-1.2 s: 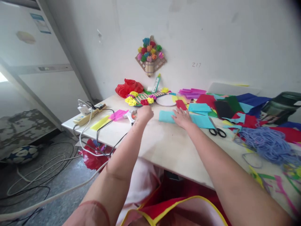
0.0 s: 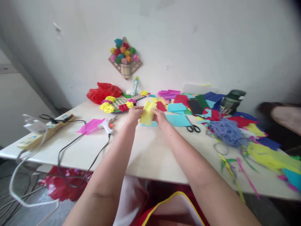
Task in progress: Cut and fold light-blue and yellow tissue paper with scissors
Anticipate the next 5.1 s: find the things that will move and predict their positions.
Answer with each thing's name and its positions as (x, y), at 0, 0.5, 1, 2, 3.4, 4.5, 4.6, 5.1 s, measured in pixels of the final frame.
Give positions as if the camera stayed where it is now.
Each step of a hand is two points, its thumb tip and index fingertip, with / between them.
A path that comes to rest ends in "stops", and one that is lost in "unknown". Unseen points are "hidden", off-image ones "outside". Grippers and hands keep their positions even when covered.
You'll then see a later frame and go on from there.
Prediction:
yellow tissue paper sheet: (148, 112) (159, 119) (155, 116) (152, 117) (150, 120) (150, 119) (146, 117) (146, 117)
left hand: (145, 111)/(145, 108) (157, 116)/(158, 113) unknown
right hand: (153, 106)/(149, 110) (159, 113)/(162, 116) (159, 110)/(163, 114) (159, 115)/(160, 114) (158, 119)/(156, 118) stops

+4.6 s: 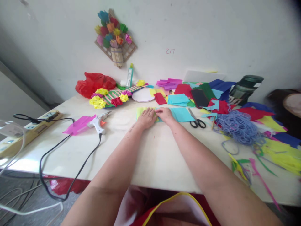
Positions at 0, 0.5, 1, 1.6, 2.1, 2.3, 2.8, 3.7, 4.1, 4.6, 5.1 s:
yellow tissue paper sheet: (142, 112) (143, 111) (143, 112) (143, 111) (143, 111) (142, 111) (142, 111) (151, 111) (142, 111) (144, 111) (141, 111)
right hand: (156, 113)/(154, 112) (156, 114)/(154, 113) (157, 113)/(155, 112) (158, 111)/(156, 109) (160, 112)/(156, 110) (157, 112)/(153, 109) (153, 115)/(153, 108) (151, 116)/(151, 111) (155, 116)/(153, 110) (159, 114)/(159, 109) (154, 115)/(153, 110)

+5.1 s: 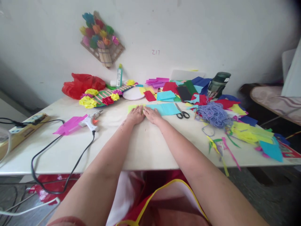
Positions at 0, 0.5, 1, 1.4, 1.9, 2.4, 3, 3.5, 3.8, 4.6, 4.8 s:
yellow tissue paper sheet: (132, 109) (136, 109) (133, 108) (133, 108) (140, 110) (139, 112) (136, 112) (137, 112) (136, 112) (139, 111) (139, 111)
right hand: (144, 111)/(143, 107) (151, 113)/(146, 109) (145, 113)/(142, 110) stops

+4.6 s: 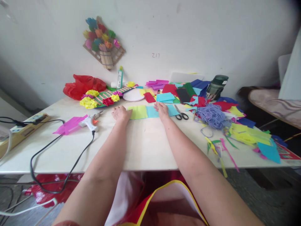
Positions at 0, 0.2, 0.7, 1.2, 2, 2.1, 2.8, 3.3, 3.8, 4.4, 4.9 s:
yellow tissue paper sheet: (138, 112) (138, 112) (138, 112) (137, 112) (135, 110) (135, 109) (139, 103) (142, 113) (142, 110) (140, 108) (138, 111)
left hand: (131, 109)/(125, 110) (132, 110)/(124, 110) (131, 112)/(127, 113) (126, 112)/(126, 108) (124, 107)/(123, 104) unknown
right hand: (157, 103)/(154, 102) (157, 103)/(154, 103) (153, 107)/(150, 106) (152, 109)/(149, 107) (152, 108)/(149, 107) (151, 108)/(149, 106) (146, 105)/(147, 102) (148, 108)/(148, 108) (148, 106)/(147, 107) (148, 109)/(148, 108) (147, 114)/(145, 111)

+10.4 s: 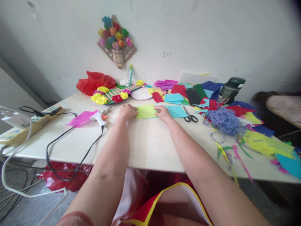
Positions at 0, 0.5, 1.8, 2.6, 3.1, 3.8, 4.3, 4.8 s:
left hand: (136, 112)/(137, 109) (136, 112)/(137, 109) (153, 114)/(154, 111) (151, 114)/(151, 109) (152, 115)/(152, 110) stops
right hand: (156, 113)/(153, 109) (157, 114)/(153, 110) (148, 117)/(147, 112) (158, 114)/(157, 109) (158, 114)/(157, 109) unknown

